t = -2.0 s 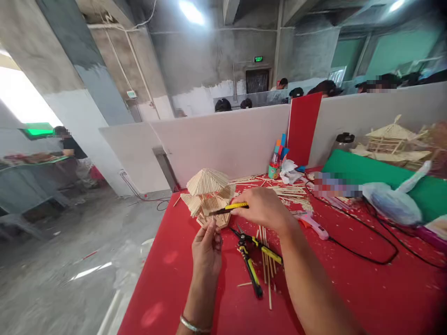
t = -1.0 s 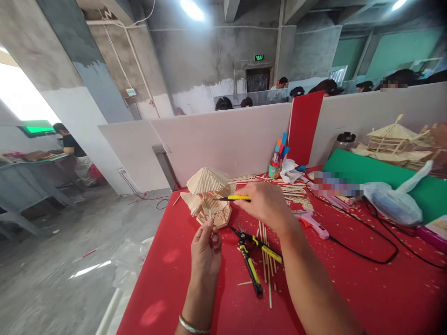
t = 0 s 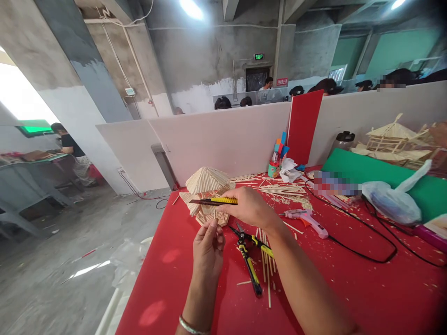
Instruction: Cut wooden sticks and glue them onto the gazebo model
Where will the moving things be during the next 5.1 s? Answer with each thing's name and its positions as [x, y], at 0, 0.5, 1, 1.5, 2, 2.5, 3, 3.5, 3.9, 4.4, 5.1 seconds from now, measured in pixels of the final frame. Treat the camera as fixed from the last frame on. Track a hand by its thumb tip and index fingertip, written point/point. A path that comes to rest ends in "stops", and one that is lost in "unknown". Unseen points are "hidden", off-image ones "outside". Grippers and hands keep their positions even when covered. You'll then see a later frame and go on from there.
yellow and black utility knife: [221, 201] [215, 208] [218, 205] [228, 195] [219, 204] [234, 201] [241, 199] [241, 200] [234, 209] [253, 223] [264, 217]
short wooden stick: [214, 217] [210, 218] [204, 220] [213, 220] [222, 221] [211, 217] [212, 219] [214, 218] [214, 218] [232, 223] [232, 221]
left hand: [217, 221]/[216, 224] [215, 221]/[211, 216] [212, 221]/[211, 223] [236, 226]/[231, 244] [221, 223]/[226, 220] [217, 221]/[218, 221] [218, 222]/[218, 224] [219, 222]/[220, 225] [219, 219]/[217, 221] [238, 226]/[234, 226] [238, 225]/[235, 228]
right hand: [218, 208]/[219, 208] [214, 216]/[213, 214] [218, 211]/[216, 208] [227, 203]/[222, 197] [219, 213]/[218, 211] [228, 207]/[222, 205] [239, 204]/[233, 202] [238, 205]/[232, 203] [232, 211]/[228, 205] [247, 225]/[246, 219] [258, 217]/[255, 215]

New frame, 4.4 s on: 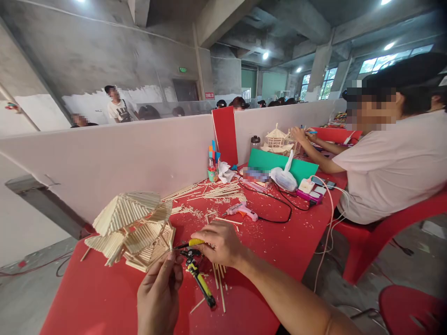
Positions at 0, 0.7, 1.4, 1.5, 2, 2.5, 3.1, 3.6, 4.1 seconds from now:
yellow and black utility knife: [197, 242] [207, 231] [207, 235] [203, 244] [208, 233] [204, 240] [203, 244] [210, 235] [208, 235]
short wooden stick: [172, 254] [171, 251] [175, 251] [178, 254] [175, 251] [177, 251] [179, 249] stops
left hand: [178, 254]/[177, 256] [178, 254]/[178, 257] [181, 256]/[184, 260] [180, 255]/[184, 261] [179, 255]/[183, 259] [180, 255]/[184, 260] [181, 255]/[186, 262] [182, 255]/[186, 263] [183, 255]/[186, 254]
right hand: [190, 247]/[190, 241] [200, 234]/[199, 232] [200, 239]/[199, 238] [197, 246]/[198, 245] [202, 237]/[201, 237] [199, 242]/[199, 242] [200, 245]/[199, 244] [203, 239]/[201, 238] [201, 237]/[207, 246]

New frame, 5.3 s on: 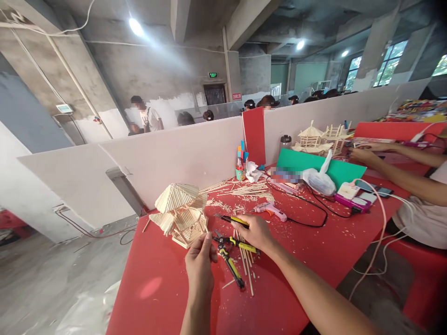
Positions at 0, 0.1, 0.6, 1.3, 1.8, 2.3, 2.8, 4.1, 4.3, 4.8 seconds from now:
yellow and black utility knife: [240, 221] [240, 223] [250, 229] [269, 243] [278, 245] stops
left hand: [212, 232]/[212, 237] [212, 234]/[212, 237] [213, 234]/[214, 237] [207, 233]/[212, 236] [204, 233]/[208, 239] [211, 233]/[213, 246] [209, 233]/[210, 235] stops
right hand: [233, 222]/[233, 224] [232, 222]/[232, 223] [242, 228]/[239, 225] [265, 241]/[260, 234] [206, 232]/[204, 233] [210, 230]/[204, 236] [212, 229]/[214, 238] [209, 240]/[207, 248] [208, 243]/[203, 247] [209, 242]/[207, 248]

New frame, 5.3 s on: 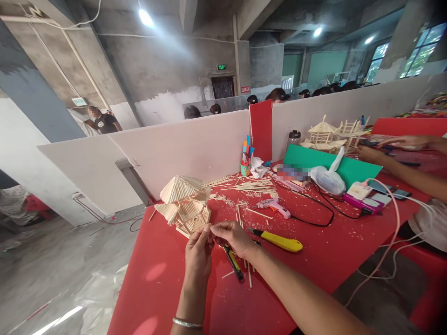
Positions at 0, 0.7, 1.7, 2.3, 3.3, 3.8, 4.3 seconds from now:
right hand: [211, 229]/[208, 237] [208, 230]/[206, 235] [214, 221]/[211, 230] [213, 225]/[209, 228] [215, 223]/[213, 228] [213, 224]/[211, 230] [218, 220]/[220, 229]

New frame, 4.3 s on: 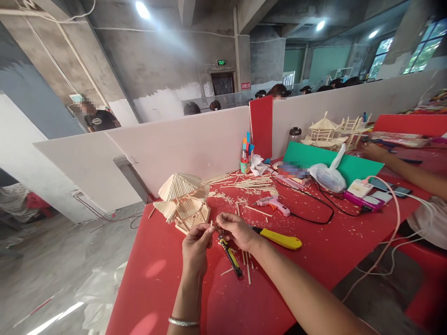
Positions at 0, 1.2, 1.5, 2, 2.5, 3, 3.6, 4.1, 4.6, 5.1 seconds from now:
left hand: [214, 227]/[210, 229] [214, 229]/[211, 231] [212, 226]/[210, 229] [213, 224]/[218, 232] [219, 225]/[220, 233] [214, 225]/[215, 228] [206, 224]/[207, 229] stops
right hand: [217, 218]/[218, 227] [219, 226]/[223, 231] [218, 216]/[218, 227] [216, 220]/[214, 223] [216, 219]/[215, 223] [218, 213]/[214, 219] [232, 234]/[231, 237] [230, 234]/[229, 239] [230, 234]/[229, 240] [229, 223]/[227, 228]

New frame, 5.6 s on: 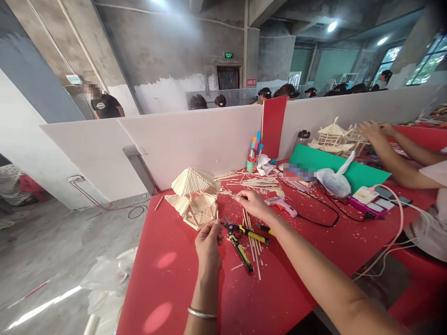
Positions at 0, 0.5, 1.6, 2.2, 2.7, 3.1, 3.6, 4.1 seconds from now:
black and yellow cutting pliers: [241, 240] [241, 240] [241, 240] [241, 240] [241, 240] [239, 243] [241, 240] [251, 224]
right hand: [236, 197]/[234, 202] [235, 224]/[238, 227] [234, 223]/[240, 223] [236, 192]/[237, 201] [234, 205]/[240, 209] [238, 266]/[239, 227] [248, 262]/[241, 224] [264, 217]/[244, 231]

